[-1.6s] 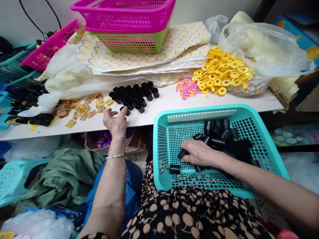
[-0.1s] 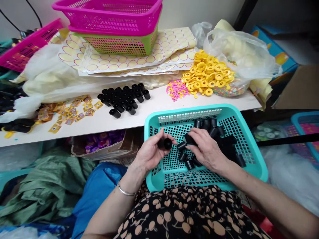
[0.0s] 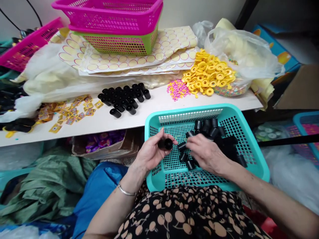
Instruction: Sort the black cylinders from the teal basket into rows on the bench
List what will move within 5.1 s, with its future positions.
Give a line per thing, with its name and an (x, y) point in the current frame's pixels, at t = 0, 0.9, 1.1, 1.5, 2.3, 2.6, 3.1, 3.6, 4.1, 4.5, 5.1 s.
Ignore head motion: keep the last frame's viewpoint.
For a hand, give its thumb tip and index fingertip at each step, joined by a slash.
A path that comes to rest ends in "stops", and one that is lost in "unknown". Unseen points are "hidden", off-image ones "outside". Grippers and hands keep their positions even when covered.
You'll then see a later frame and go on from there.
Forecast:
black plastic cylinder: (166, 143) (175, 146) (175, 147) (176, 147) (104, 126) (92, 121) (94, 110) hidden hidden hidden hidden
black plastic cylinder: (190, 135) (189, 144) (189, 146) (187, 145) hidden hidden hidden hidden hidden hidden hidden
black plastic cylinder: hidden hidden hidden hidden hidden hidden (192, 135) (205, 142) (222, 141) (230, 148) (232, 150)
left hand: (165, 129)/(173, 139) (178, 136)/(181, 141) (178, 136)/(181, 142) (179, 136)/(182, 144) (103, 122)/(101, 122) (87, 117)/(94, 116) (105, 107)/(96, 107) unknown
right hand: (191, 152)/(185, 150) (192, 151)/(191, 138) (193, 153)/(191, 140) (190, 153)/(188, 141) (192, 138)/(193, 138) (181, 153)/(181, 154) (192, 139)/(191, 132) (206, 144)/(204, 136) (227, 145)/(225, 136) (228, 155)/(230, 142) (226, 156)/(230, 144)

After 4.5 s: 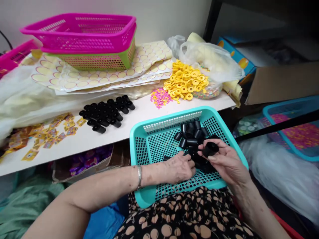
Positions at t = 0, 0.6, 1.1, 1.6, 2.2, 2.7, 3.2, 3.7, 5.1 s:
black plastic cylinder: (210, 149) (211, 151) (208, 152) (207, 153) (169, 147) (168, 155) (81, 144) (90, 132) (90, 132)
black plastic cylinder: hidden hidden hidden hidden hidden hidden (163, 160) (166, 160) (184, 150)
left hand: (188, 172)/(190, 174) (196, 146)/(193, 137) (198, 147)/(194, 139) (198, 147)/(194, 139) (183, 155)/(175, 131) (177, 161)/(174, 139) (96, 140)/(86, 138) (92, 136)/(83, 131) (183, 149)/(184, 144)
right hand: (209, 157)/(209, 144) (206, 158)/(206, 146) (204, 156)/(203, 144) (202, 158)/(200, 147) (180, 161)/(183, 143) (167, 161)/(166, 148) (182, 149)/(182, 145) (174, 164)/(174, 163) (181, 158)/(182, 143)

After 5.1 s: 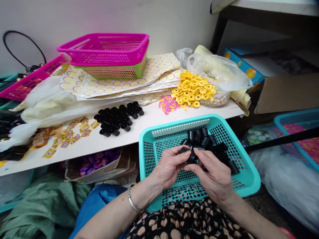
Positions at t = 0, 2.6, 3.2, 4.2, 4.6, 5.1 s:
black plastic cylinder: hidden (222, 153) (224, 152) (208, 153) (203, 153) (143, 139)
left hand: (191, 155)/(192, 150) (187, 149)/(189, 151) (184, 145)/(180, 145) (217, 163)/(211, 151) (210, 163)/(207, 147) unknown
right hand: (188, 164)/(190, 150) (219, 155)/(218, 146) (230, 154)/(227, 144) (214, 159)/(215, 147) (203, 159)/(203, 149) (213, 143)/(214, 138)

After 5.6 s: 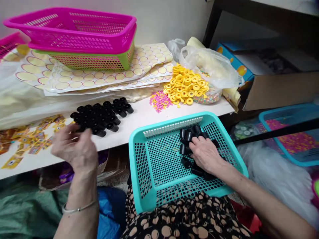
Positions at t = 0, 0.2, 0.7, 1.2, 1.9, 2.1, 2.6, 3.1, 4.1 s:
black plastic cylinder: hidden (198, 147) (231, 145) (231, 149) (224, 154) (213, 160) (83, 147) (83, 132) (83, 132)
black plastic cylinder: hidden hidden hidden hidden hidden hidden hidden (203, 160) (220, 158)
left hand: (104, 130)/(99, 124) (174, 161)/(179, 160) (195, 175)/(203, 173) (190, 176)/(193, 177) (220, 164)/(218, 148) (216, 177)/(216, 161) (86, 146)/(78, 145) (91, 137)/(75, 135) (188, 156)/(192, 155)
right hand: (194, 152)/(193, 151) (197, 150)/(197, 148) (233, 150)/(228, 143) (236, 148)/(227, 142) (223, 158)/(221, 148) (212, 160)/(205, 150) unknown

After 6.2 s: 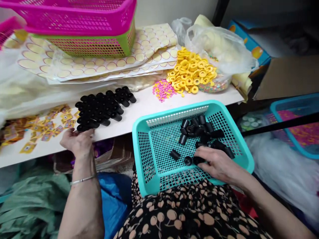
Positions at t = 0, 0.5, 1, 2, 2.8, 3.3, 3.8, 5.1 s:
black plastic cylinder: (198, 161) (213, 147) (227, 148) (208, 141) (89, 130) (84, 127) stops
black plastic cylinder: hidden hidden hidden hidden hidden hidden (230, 140) (208, 147)
left hand: (92, 128)/(78, 129) (175, 140)/(174, 145) (183, 134)/(188, 134) (203, 148)/(206, 143) (99, 126)/(91, 130) (163, 136)/(162, 137) unknown
right hand: (201, 161)/(195, 162) (213, 150)/(206, 140) (219, 156)/(220, 142) (204, 149)/(202, 138) (201, 142)/(200, 136) (189, 146)/(185, 146) (219, 149)/(215, 133) (205, 153)/(203, 141)

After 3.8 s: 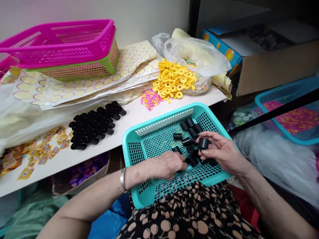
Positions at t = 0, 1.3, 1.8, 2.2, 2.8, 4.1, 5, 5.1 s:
black plastic cylinder: (203, 143) (180, 153) (130, 160) (73, 162) (67, 150) (73, 146) stops
black plastic cylinder: hidden hidden (151, 172) (161, 168) (156, 154) (220, 143) (231, 143) (230, 143)
right hand: (203, 152)/(200, 136) (188, 158)/(184, 146) (178, 159)/(176, 137) (170, 167)/(167, 163) (163, 161)/(159, 155) (226, 146)/(224, 138) (237, 148)/(233, 139) (234, 148)/(232, 138)

